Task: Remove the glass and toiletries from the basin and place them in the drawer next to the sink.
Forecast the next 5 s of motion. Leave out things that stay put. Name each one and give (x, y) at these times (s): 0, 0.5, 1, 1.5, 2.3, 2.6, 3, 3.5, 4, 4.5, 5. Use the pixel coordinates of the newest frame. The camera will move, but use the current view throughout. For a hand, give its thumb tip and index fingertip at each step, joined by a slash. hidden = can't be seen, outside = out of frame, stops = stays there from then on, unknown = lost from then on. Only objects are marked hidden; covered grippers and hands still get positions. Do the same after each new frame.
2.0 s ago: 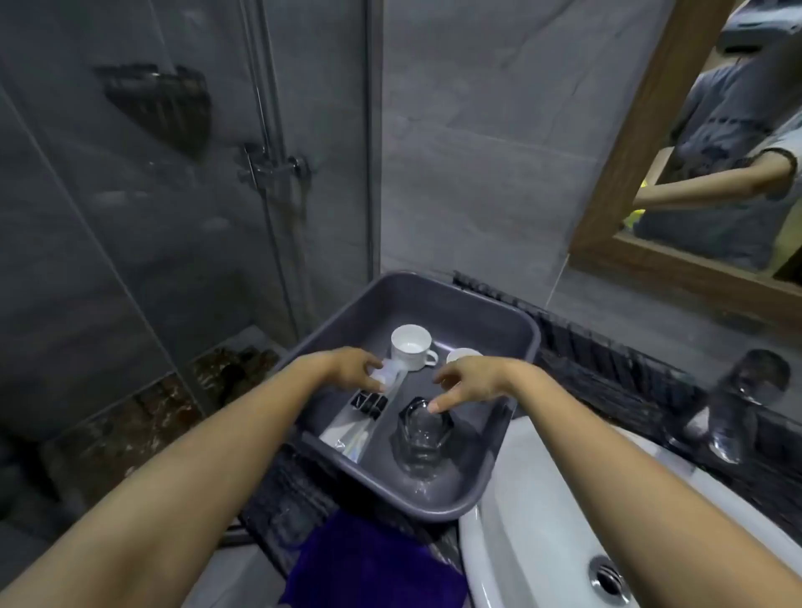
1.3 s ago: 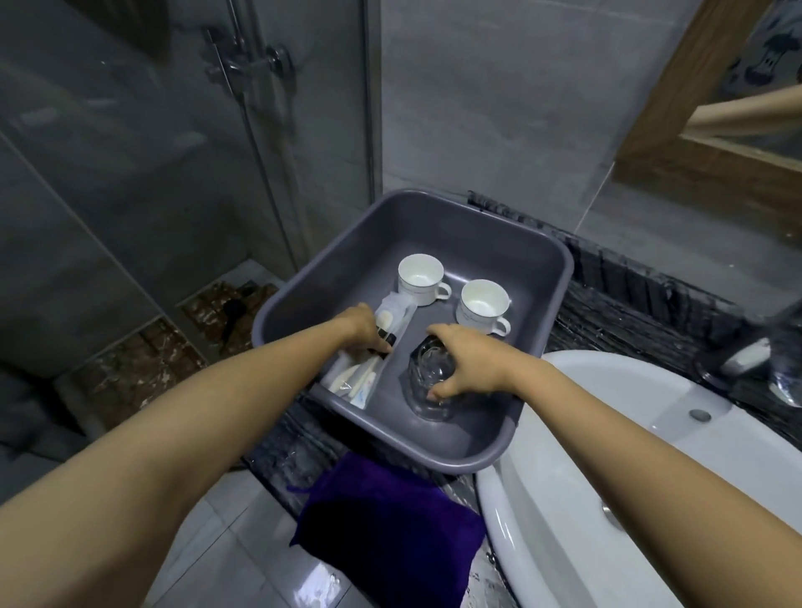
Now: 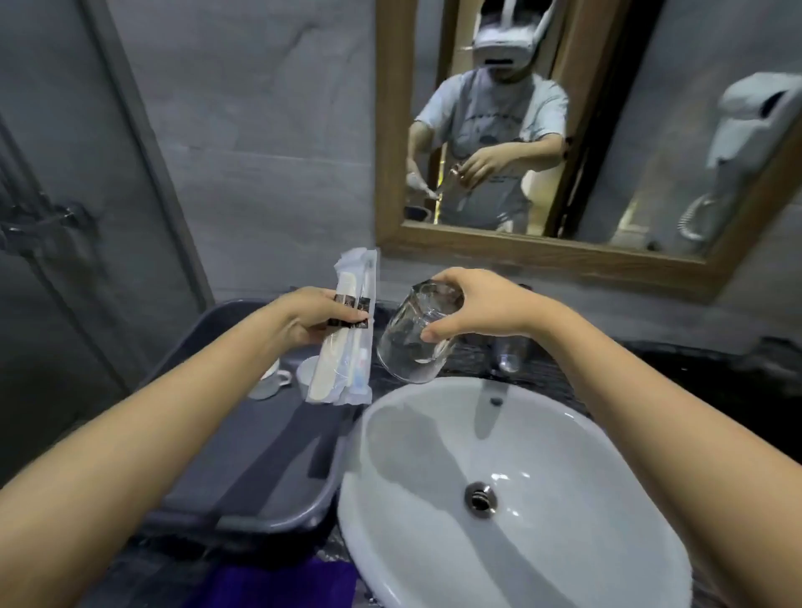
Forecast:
clear drinking glass: (419, 332) (685, 356) (709, 355) (698, 353) stops
wrapped comb packet: (336, 333) (560, 363) (627, 389) (635, 397) (660, 395) (679, 413) (688, 433) (713, 450) (741, 471) (771, 490) outside
wrapped toothbrush packet: (361, 331) (584, 366) (649, 389) (662, 398) (689, 396) (710, 414) (723, 437) (751, 454) (786, 479) outside outside
dark amenity box drawer: hidden (750, 475) (750, 475) (750, 475) (750, 475) (750, 475) (756, 476) (772, 493) (791, 524) outside (801, 550)
left hand: (364, 321)/(362, 314) (575, 351)/(576, 349) (624, 374)/(626, 375) (637, 385)/(637, 384) (661, 383)/(663, 382) (679, 400)/(681, 399) (687, 419)/(691, 417) (709, 434)/(716, 433) (739, 455)/(746, 454) (770, 476)/(778, 475) outside
right hand: (420, 333)/(427, 275) (691, 354)/(686, 303) (705, 347)/(728, 325) (685, 353)/(710, 351) (716, 365)/(746, 337) (790, 494)/(801, 492) (745, 479)/(758, 485) (766, 512)/(775, 517) outside outside outside

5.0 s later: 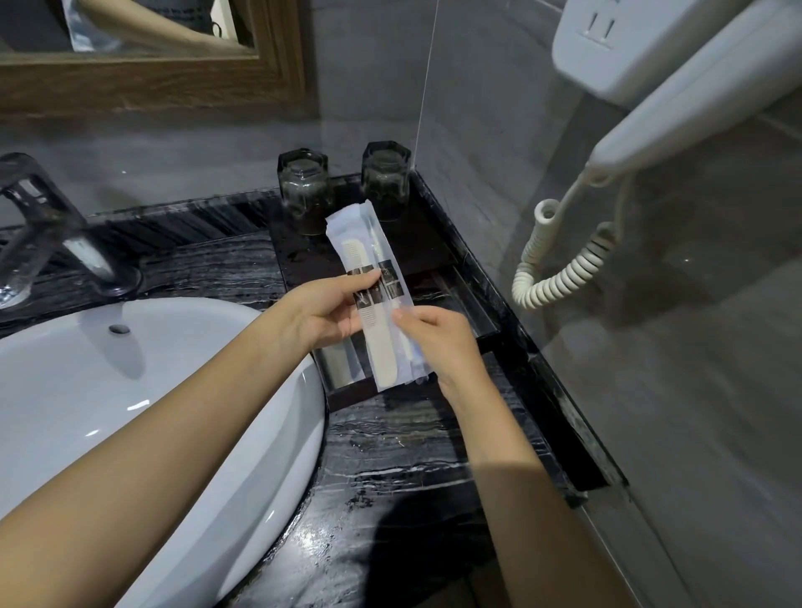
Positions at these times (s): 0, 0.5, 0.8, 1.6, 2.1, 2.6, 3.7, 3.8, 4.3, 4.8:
wrapped comb packet: (371, 305) (342, 311) (308, 294) (328, 293) (356, 292) (405, 298) (382, 322) stops
wrapped toothbrush packet: (393, 295) (405, 292) (422, 328) (423, 309) (414, 286) (414, 286) (414, 286) (414, 286) (425, 307) (425, 307)
left hand: (384, 279)/(390, 279) (342, 293)/(356, 286) (310, 278)/(323, 272) (329, 281)/(340, 273) (357, 280)/(366, 272) (333, 245)/(332, 241) (330, 289)/(326, 260) stops
right hand: (397, 310)/(404, 325) (419, 307)/(416, 299) (436, 329)/(439, 335) (430, 309)/(441, 314) (412, 285)/(422, 292) (420, 311)/(424, 312) (397, 343)/(403, 334) (398, 343)/(403, 336) (443, 331)/(448, 310) (435, 338)/(452, 309)

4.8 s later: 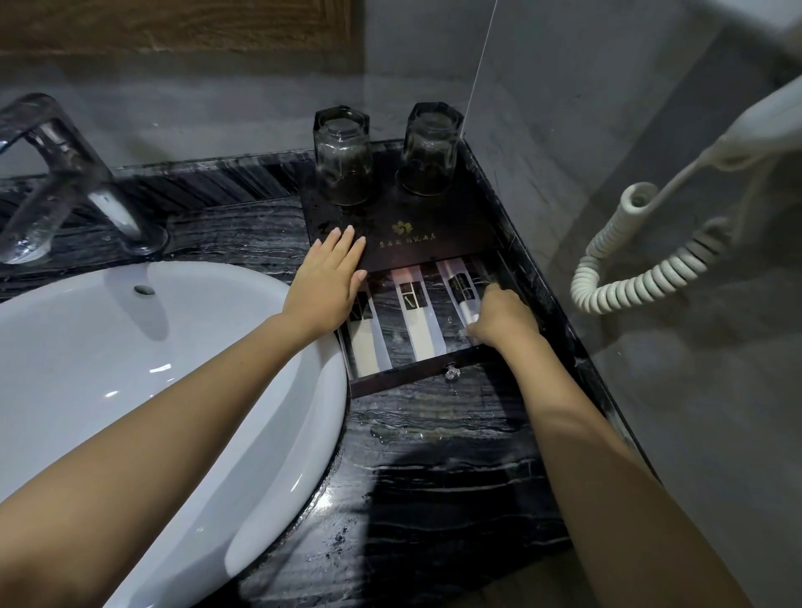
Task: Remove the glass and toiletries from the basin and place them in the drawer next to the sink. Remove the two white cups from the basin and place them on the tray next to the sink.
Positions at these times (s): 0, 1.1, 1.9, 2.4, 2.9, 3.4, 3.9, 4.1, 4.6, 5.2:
dark amenity box drawer: (441, 335) (439, 316) (419, 276) (418, 276) (411, 281) stops
left hand: (360, 268)/(357, 233) (364, 267)/(359, 231) (377, 277)/(360, 232) (376, 281)/(359, 234) (319, 309)/(315, 251) outside outside outside outside outside
right hand: (469, 329)/(490, 298) (441, 343)/(447, 345) (415, 281)/(419, 284) (412, 279)/(418, 281) (383, 305)/(407, 287) (89, 325)/(108, 323) outside outside outside outside

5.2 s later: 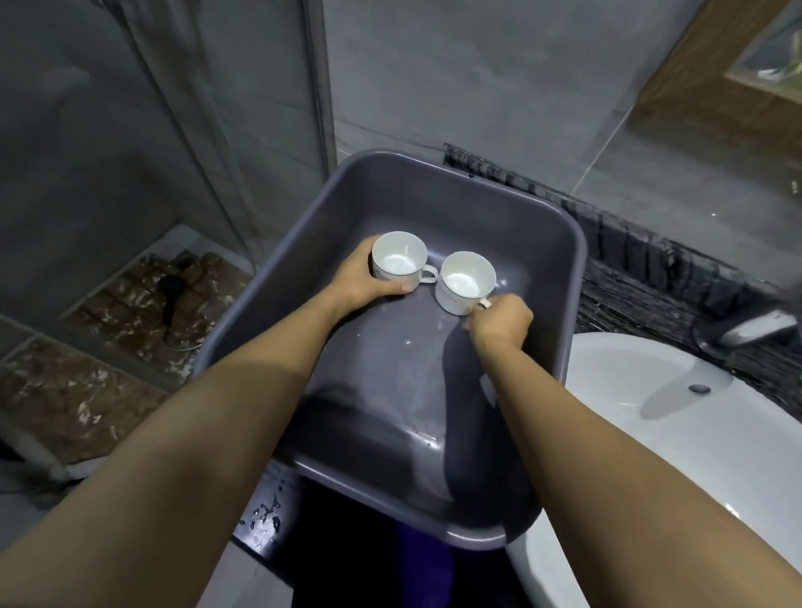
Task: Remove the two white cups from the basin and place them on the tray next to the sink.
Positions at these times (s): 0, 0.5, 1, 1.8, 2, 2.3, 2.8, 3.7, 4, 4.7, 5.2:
white cup with handle: (400, 261) (397, 256) (454, 206) outside outside outside outside outside outside outside outside
white cup with handle: (466, 282) (474, 275) (605, 231) outside outside outside outside outside outside outside outside
left hand: (413, 292)/(395, 243) (409, 280)/(387, 239) (466, 235)/(439, 181) outside outside outside outside outside outside outside outside
right hand: (475, 313)/(473, 314) (486, 297)/(485, 298) (597, 255)/(596, 265) outside outside outside outside outside outside outside outside

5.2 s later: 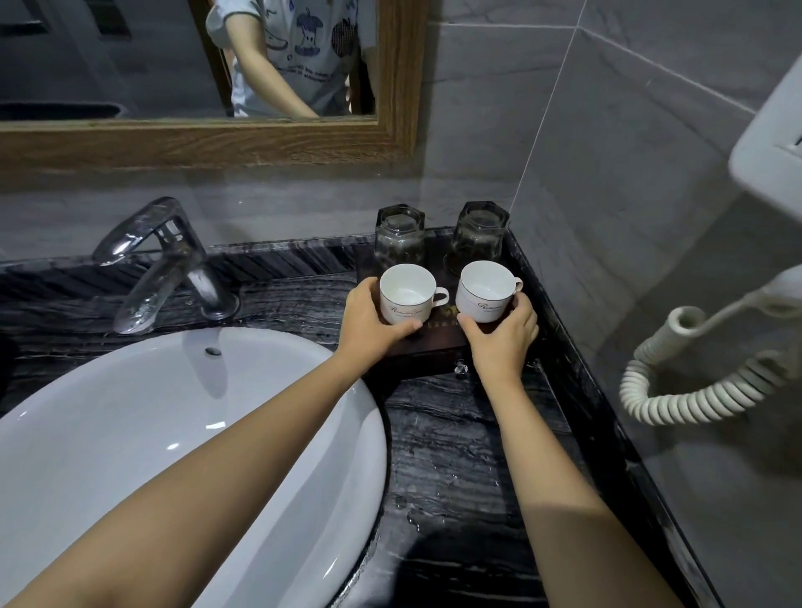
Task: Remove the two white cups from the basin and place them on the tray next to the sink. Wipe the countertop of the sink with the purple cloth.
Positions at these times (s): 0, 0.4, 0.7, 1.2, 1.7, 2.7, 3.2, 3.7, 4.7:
purple cloth: hidden hidden outside outside outside (134, 560) (442, 449) (580, 504) (561, 480)
left hand: (422, 323)/(388, 286) (321, 360)/(312, 323) (166, 448)/(168, 431) outside outside outside (407, 480)/(411, 440) (562, 492)/(586, 473) (406, 446)/(381, 399)
right hand: (459, 316)/(515, 294) (380, 365)/(436, 329) (229, 466)/(285, 434) outside outside outside (477, 502)/(464, 462) (631, 553)/(638, 547) (543, 480)/(555, 441)

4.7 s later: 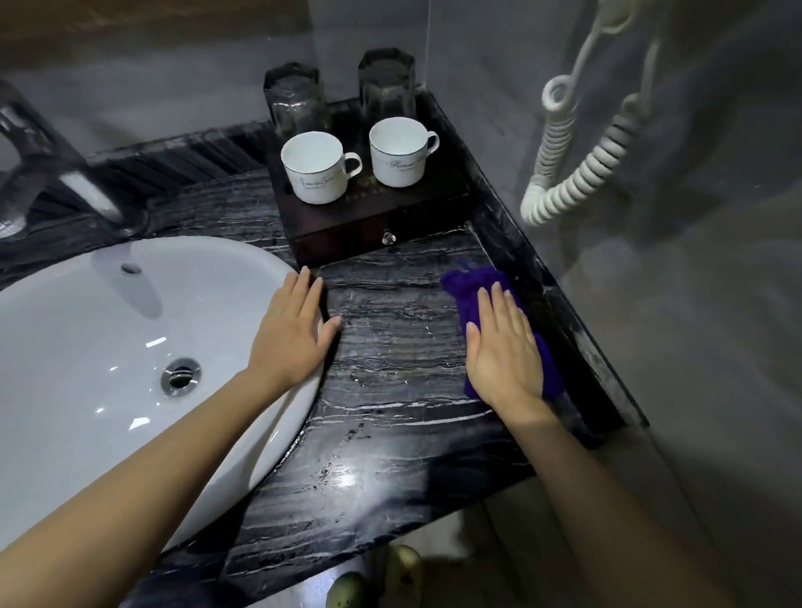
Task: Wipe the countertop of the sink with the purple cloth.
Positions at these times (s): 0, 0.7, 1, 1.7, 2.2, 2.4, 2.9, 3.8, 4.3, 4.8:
purple cloth: (499, 328) (423, 286) (379, 294) (392, 326) (398, 359) (397, 365) (392, 385) (365, 464) (403, 403) (416, 398)
left hand: (339, 316)/(313, 283) (342, 308)/(315, 277) (340, 306)/(310, 277) (337, 384)/(315, 332) (335, 404)/(313, 346) (330, 416)/(309, 355) (327, 420)/(307, 356) (284, 472)/(283, 382) (278, 477)/(280, 386) (294, 470)/(285, 401)
right hand: (473, 322)/(486, 289) (394, 282)/(379, 256) (352, 289)/(327, 270) (373, 324)/(342, 324) (365, 360)/(335, 343) (351, 383)/(334, 350) (345, 398)/(334, 364) (310, 478)/(305, 451) (405, 391)/(391, 372) (393, 437)/(388, 377)

